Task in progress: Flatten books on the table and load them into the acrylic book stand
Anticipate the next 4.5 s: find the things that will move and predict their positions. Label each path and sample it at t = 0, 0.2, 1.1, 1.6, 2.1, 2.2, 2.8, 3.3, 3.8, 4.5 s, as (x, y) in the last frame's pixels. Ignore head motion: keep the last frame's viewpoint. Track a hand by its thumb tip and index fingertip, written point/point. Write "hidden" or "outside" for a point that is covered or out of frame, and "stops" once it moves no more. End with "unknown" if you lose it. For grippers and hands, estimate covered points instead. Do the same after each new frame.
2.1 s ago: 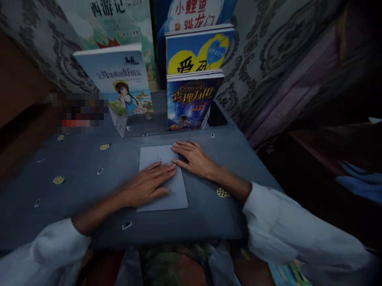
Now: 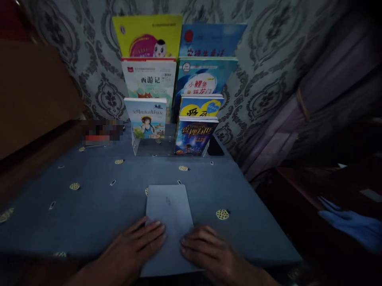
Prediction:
plain gray notebook: (169, 228) (171, 206) (169, 181) (170, 186) (170, 184) (169, 186) (169, 185) (168, 180) stops
left hand: (140, 254)/(166, 237) (146, 202)/(158, 190) (153, 168)/(150, 159) (153, 174)/(155, 166) (154, 174)/(156, 165) (156, 173)/(158, 163) (191, 233)/(204, 210) (180, 204)/(190, 194) (159, 174)/(157, 163) (159, 172)/(158, 163)
right hand: (195, 259)/(174, 248) (190, 205)/(178, 198) (174, 188)/(177, 186) (164, 179)/(158, 170) (175, 170)/(171, 160) (177, 168)/(171, 160) (175, 168)/(172, 160) (174, 173)/(172, 162) (174, 179)/(173, 169) (171, 186)/(173, 167)

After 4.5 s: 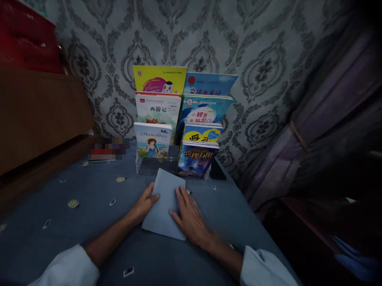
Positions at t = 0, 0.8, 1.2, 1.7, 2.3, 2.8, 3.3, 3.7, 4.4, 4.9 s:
plain gray notebook: (166, 205) (157, 137) (156, 131) (157, 129) (157, 133) (155, 139) stops
left hand: (161, 193)/(160, 183) (139, 142)/(139, 139) (140, 136)/(139, 136) (141, 136)/(140, 135) (141, 138)/(141, 137) (140, 143)/(141, 141) (140, 140)/(141, 136) (140, 140)/(141, 140) (140, 135)/(141, 138) (140, 135)/(140, 137)
right hand: (172, 210)/(174, 189) (171, 147)/(170, 149) (170, 140)/(168, 141) (172, 140)/(168, 139) (172, 142)/(167, 141) (167, 146)/(166, 144) (167, 146)/(165, 141) (168, 148)/(167, 142) (167, 148)/(168, 138) (166, 149)/(170, 138)

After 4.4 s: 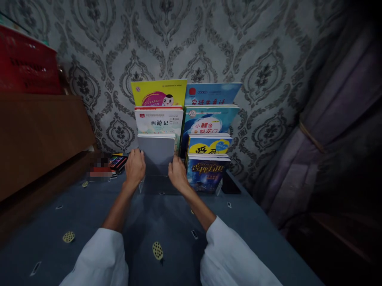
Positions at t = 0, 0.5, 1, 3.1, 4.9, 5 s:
black book with colorful pictures: (111, 163) (111, 163) (111, 163) (111, 163) (124, 241) (128, 246)
left hand: (141, 151)/(142, 154) (141, 151)/(142, 153) (140, 151)/(142, 154) (117, 153)/(121, 153) outside/(120, 271) outside/(121, 282)
right hand: (171, 163)/(172, 152) (170, 164)/(174, 152) (170, 164)/(174, 151) (196, 143)/(189, 125) (79, 273)/(74, 264) (75, 278)/(75, 263)

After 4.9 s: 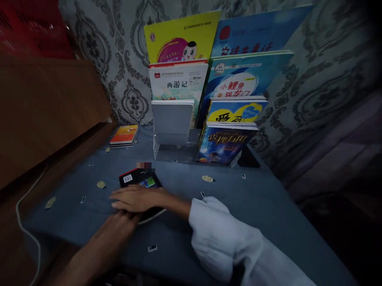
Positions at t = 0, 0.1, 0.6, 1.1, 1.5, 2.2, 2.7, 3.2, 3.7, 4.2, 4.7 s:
black book with colorful pictures: (143, 193) (147, 197) (151, 199) (182, 198) (191, 193) (193, 191) (194, 191) (195, 191) (195, 191) (201, 194) (200, 196)
left hand: (126, 224)/(141, 211) (127, 230)/(143, 218) (126, 230)/(146, 218) (154, 222)/(175, 213) (170, 190)/(174, 175) (177, 182)/(179, 173) (184, 175)/(190, 170) (198, 173)/(207, 170) (200, 176)/(208, 177) (207, 214)/(218, 218) (212, 228)/(218, 225)
right hand: (112, 206)/(109, 201) (111, 209)/(109, 201) (141, 186)/(142, 173) (182, 181)/(180, 168) (198, 180)/(195, 169) (204, 178)/(200, 176) (214, 182)/(206, 179) (213, 183)/(204, 179) (214, 183)/(205, 180) (215, 183)/(207, 180) (206, 187)/(201, 183)

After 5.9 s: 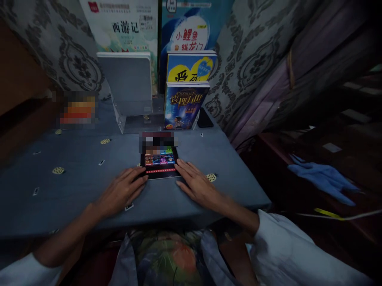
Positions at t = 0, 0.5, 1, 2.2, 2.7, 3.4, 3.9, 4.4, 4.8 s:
black book with colorful pictures: (160, 156) (157, 153) (149, 159) (154, 154) (152, 148) (152, 146) (151, 153) (154, 157) (155, 159)
left hand: (142, 185)/(150, 178) (142, 176)/(148, 169) (145, 152)/(145, 148) (178, 161)/(178, 153) (170, 157)/(176, 153) (173, 155)/(170, 151) (147, 145)/(150, 139) (158, 152)/(164, 147) (149, 181)/(165, 163)
right hand: (176, 183)/(170, 166) (175, 174)/(168, 164) (154, 197)/(145, 191) (175, 139)/(168, 138) (176, 139)/(169, 138) (178, 146)/(170, 144) (178, 154)/(169, 151) (179, 147)/(172, 147) (178, 147)/(172, 146)

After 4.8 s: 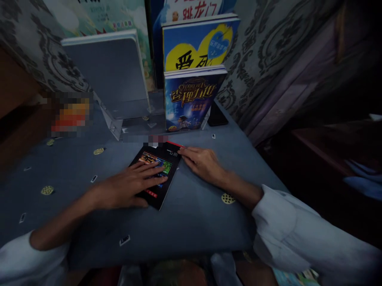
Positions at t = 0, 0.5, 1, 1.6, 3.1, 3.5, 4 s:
black book with colorful pictures: (154, 173) (160, 162) stops
left hand: (147, 203)/(167, 179) (175, 191)/(177, 170) (174, 185)/(175, 173) (174, 184)/(174, 176) (147, 146)/(152, 139) stops
right hand: (183, 155)/(175, 153) (181, 156)/(171, 153) (180, 158)/(171, 156) (176, 161)/(178, 170) (168, 148)/(165, 139) (169, 149)/(167, 136) (172, 156)/(167, 144)

